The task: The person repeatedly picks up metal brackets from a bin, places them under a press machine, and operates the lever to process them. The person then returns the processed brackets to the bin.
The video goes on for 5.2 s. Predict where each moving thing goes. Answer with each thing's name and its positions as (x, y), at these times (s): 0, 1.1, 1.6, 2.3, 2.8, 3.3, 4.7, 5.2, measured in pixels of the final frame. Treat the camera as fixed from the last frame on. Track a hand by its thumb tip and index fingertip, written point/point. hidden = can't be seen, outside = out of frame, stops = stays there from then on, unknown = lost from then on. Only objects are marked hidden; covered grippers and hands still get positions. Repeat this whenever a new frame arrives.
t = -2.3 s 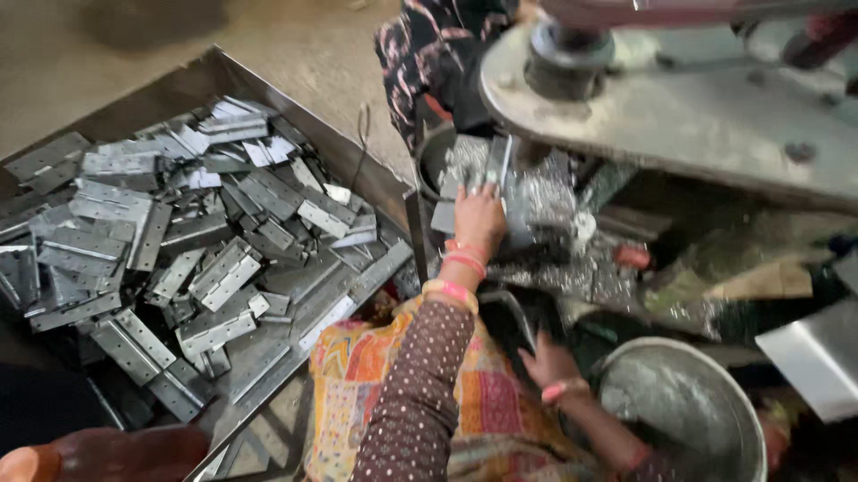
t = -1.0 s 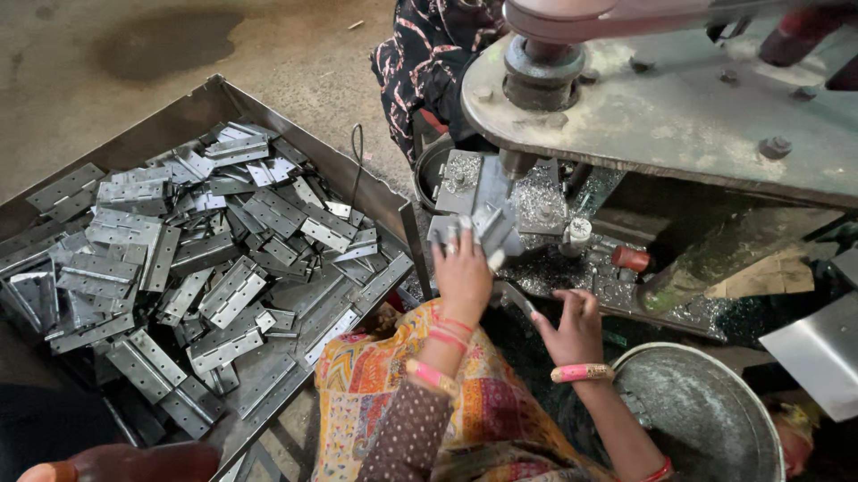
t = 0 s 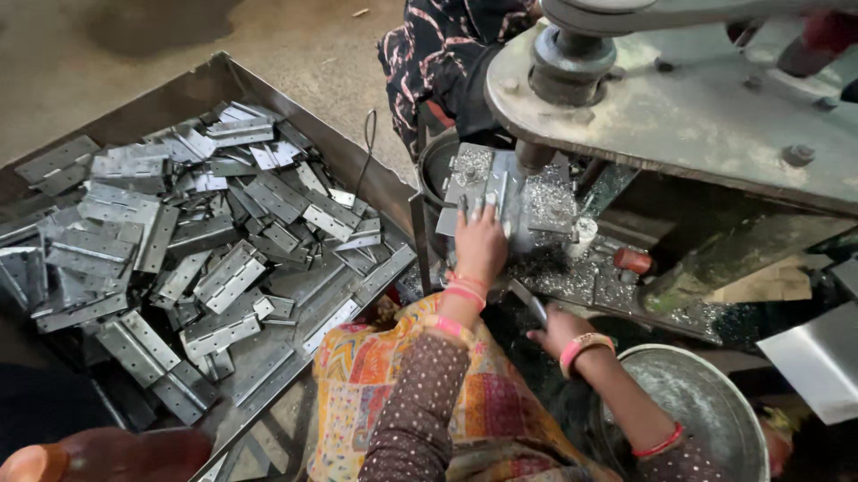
bent metal lever handle: (531, 303) (528, 325) (527, 330) (534, 333) (566, 307) (581, 306) (531, 326) (536, 309)
steel hinge bracket: (496, 204) (497, 189) (497, 186) (502, 175) (504, 166) stops
steel hinge bracket: (219, 331) (219, 331) (219, 331) (219, 331) (219, 331) (219, 322) (492, 212) (495, 213)
left hand: (498, 235)/(496, 231) (507, 233)/(503, 228) (506, 239)/(502, 236) (505, 230)/(503, 227) (269, 299)/(266, 289) (231, 326)/(234, 312) (501, 238)/(494, 227) (501, 241)/(497, 232)
right hand: (531, 337)/(551, 323) (525, 349)/(545, 339) (523, 358)/(541, 351) (528, 351)/(546, 346) (553, 333)/(550, 314) (569, 329)/(595, 328) (527, 349)/(550, 343) (529, 339)/(549, 326)

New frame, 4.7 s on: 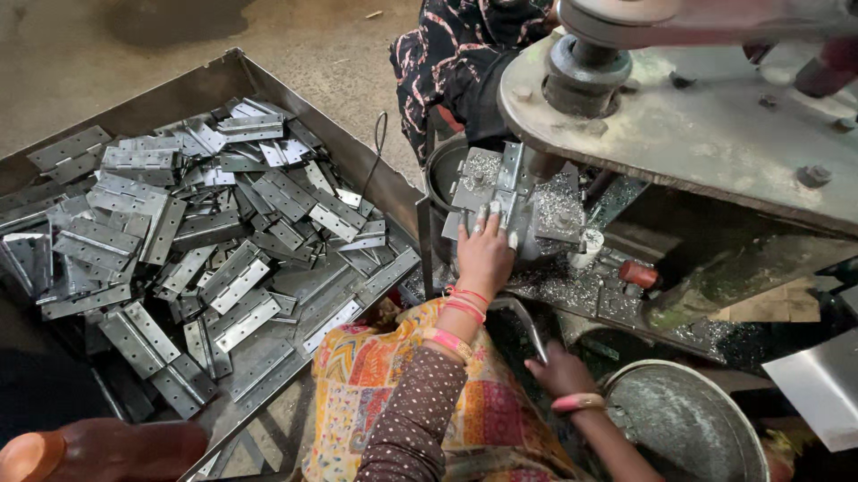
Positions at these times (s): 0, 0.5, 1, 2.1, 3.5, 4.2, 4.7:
bent metal lever handle: (532, 335) (538, 318) (536, 315) (532, 338) (533, 315) (535, 314) (531, 337)
steel hinge bracket: (499, 218) (502, 220) (503, 214) (506, 195) (510, 200) (506, 231) (510, 218)
left hand: (506, 245)/(499, 234) (506, 249)/(503, 239) (504, 248)/(501, 237) (510, 242)/(508, 239) (523, 240)/(520, 239) (505, 275)/(498, 257) (508, 249)/(502, 243)
right hand: (528, 358)/(551, 353) (530, 348)/(551, 336) (532, 347)/(557, 337) (529, 362)/(551, 357) (546, 312)/(576, 295) (545, 314)/(573, 298) (527, 357)/(545, 342)

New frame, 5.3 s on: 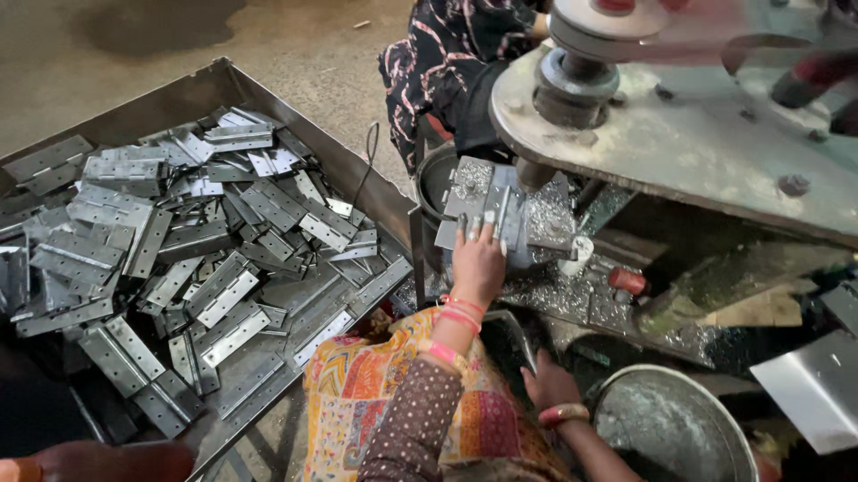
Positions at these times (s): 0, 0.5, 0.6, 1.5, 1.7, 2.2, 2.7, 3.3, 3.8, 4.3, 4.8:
bent metal lever handle: (524, 345) (527, 343) (523, 347) (544, 338) (563, 317) (593, 322) (572, 331) (526, 327) (522, 349) (530, 323) (533, 326)
steel hinge bracket: (500, 212) (498, 199) (498, 199) (508, 191) (506, 186) (506, 186) (506, 186) (506, 186) (506, 173) hidden hidden
steel hinge bracket: (223, 289) (223, 289) (223, 289) (223, 289) (223, 289) (225, 281) (264, 291) (500, 241) (497, 225) (484, 200) (504, 223)
left hand: (501, 249)/(496, 243) (507, 241)/(503, 237) (505, 248)/(502, 244) (481, 256)/(478, 250) (365, 275)/(360, 263) (266, 278)/(253, 273) (254, 288)/(240, 273) (509, 274)/(490, 244) (493, 244)/(489, 232) (479, 210)/(470, 197) (501, 255)/(498, 244)
right hand: (523, 368)/(540, 360) (522, 362)/(541, 354) (522, 367)/(541, 365) (532, 359)/(555, 351) (548, 331)/(571, 324) (562, 339)/(575, 325) (557, 346)/(573, 330) (520, 353)/(546, 345) (522, 368)/(540, 362) (523, 352)/(547, 340) (525, 351)/(551, 341)

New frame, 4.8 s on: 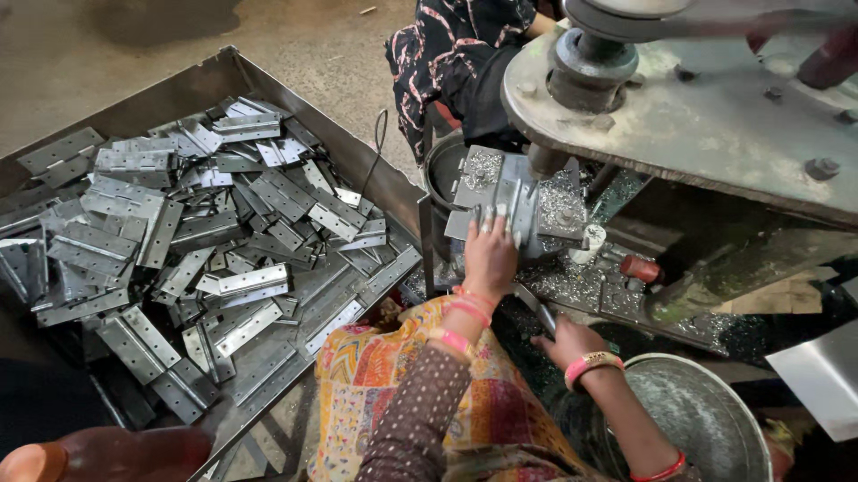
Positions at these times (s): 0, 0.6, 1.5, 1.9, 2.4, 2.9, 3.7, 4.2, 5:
bent metal lever handle: (543, 315) (541, 316) (537, 339) (542, 313) (540, 320) (537, 316) (533, 307) (531, 328) (539, 310)
steel hinge bracket: (515, 212) (510, 202) (511, 186) (515, 181) (513, 181) (532, 257) (512, 226) (509, 216) (510, 191)
left hand: (511, 243)/(508, 232) (512, 230)/(506, 232) (522, 222)/(516, 225) (510, 220)/(508, 221) (508, 221)/(506, 222) (516, 274)/(518, 260) (517, 252)/(505, 240) (504, 252)/(500, 245) (509, 237)/(508, 231)
right hand: (535, 340)/(561, 330) (538, 346)/(561, 332) (535, 355)/(554, 353) (535, 345)/(556, 330) (535, 342)/(562, 336) (548, 310)/(584, 289) (543, 314)/(573, 295) (525, 361)/(546, 342) (531, 344)/(553, 329)

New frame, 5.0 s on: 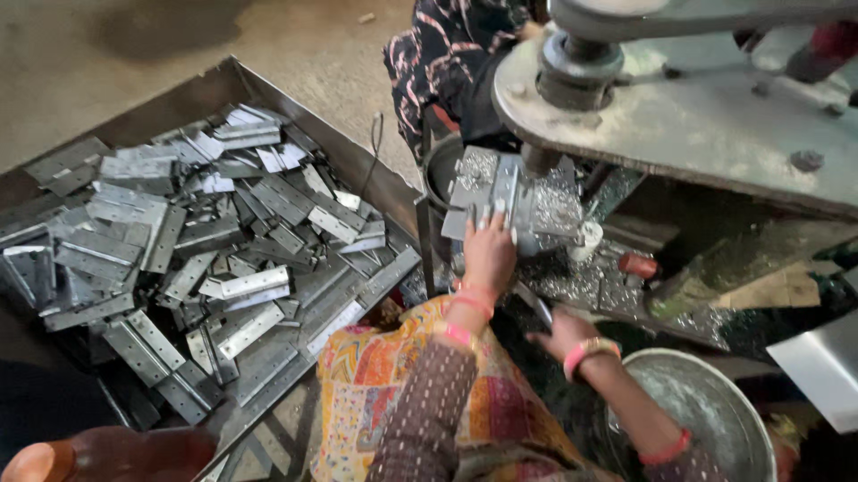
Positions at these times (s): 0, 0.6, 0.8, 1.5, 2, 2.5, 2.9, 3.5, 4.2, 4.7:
bent metal lever handle: (539, 309) (540, 314) (533, 336) (574, 315) (587, 317) (546, 319) (536, 314) (534, 333) (536, 321) (533, 333)
steel hinge bracket: (507, 191) (509, 182) (509, 180) (509, 175) (509, 175) (509, 175) (509, 175) (511, 163) hidden hidden
steel hinge bracket: (248, 329) (248, 329) (248, 329) (228, 330) (232, 323) (410, 251) (504, 230) (504, 216) (505, 203) (506, 191)
left hand: (508, 237)/(507, 231) (505, 224)/(504, 224) (509, 220)/(506, 221) (267, 324)/(260, 309) (261, 324)/(261, 313) (395, 257)/(385, 235) (517, 263)/(506, 251) (508, 247)/(500, 241) (505, 240)/(502, 231) (508, 239)/(507, 233)
right hand: (532, 343)/(554, 328) (532, 344)/(554, 331) (533, 358)/(551, 353) (567, 359)/(556, 325) (572, 336)/(600, 333) (542, 342)/(567, 332) (531, 343)/(555, 328) (528, 357)/(549, 345) (532, 349)/(554, 331) (530, 362)/(551, 353)

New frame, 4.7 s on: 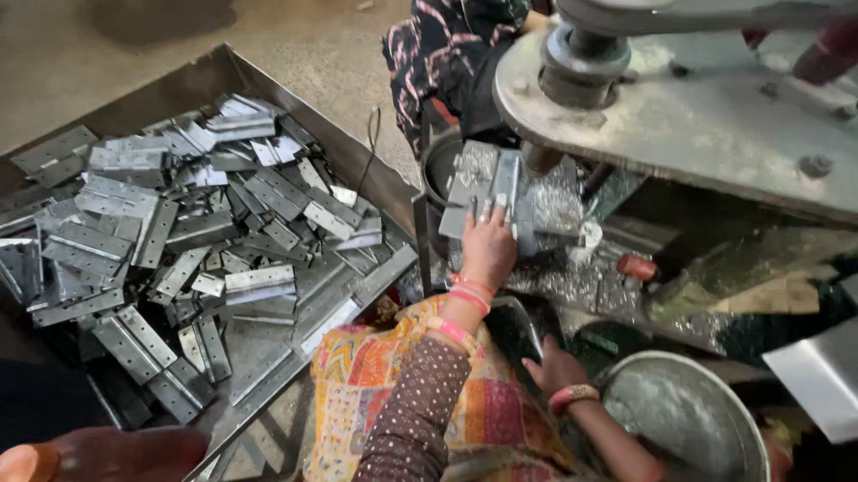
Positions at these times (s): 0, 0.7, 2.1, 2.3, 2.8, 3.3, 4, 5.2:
bent metal lever handle: (530, 331) (535, 314) (534, 310) (529, 329) (536, 307) (534, 306) (536, 313) (584, 318)
steel hinge bracket: (505, 187) (507, 180) (502, 217) (502, 214) (507, 199) (506, 195) (508, 175) (544, 164)
steel hinge bracket: (260, 284) (260, 284) (260, 284) (260, 284) (260, 284) (260, 284) (260, 284) (282, 290)
left hand: (506, 236)/(505, 230) (503, 218)/(503, 219) (507, 250)/(500, 238) (502, 244)/(498, 233) (503, 230)/(500, 224) (505, 236)/(502, 227) (506, 218)/(504, 222) (285, 308)/(283, 304)
right hand: (526, 359)/(547, 350) (528, 338)/(552, 332) (527, 333)/(552, 324) (526, 348)/(546, 338) (531, 340)/(554, 331) (529, 340)/(549, 325) (529, 343)/(553, 335) (571, 341)/(593, 328)

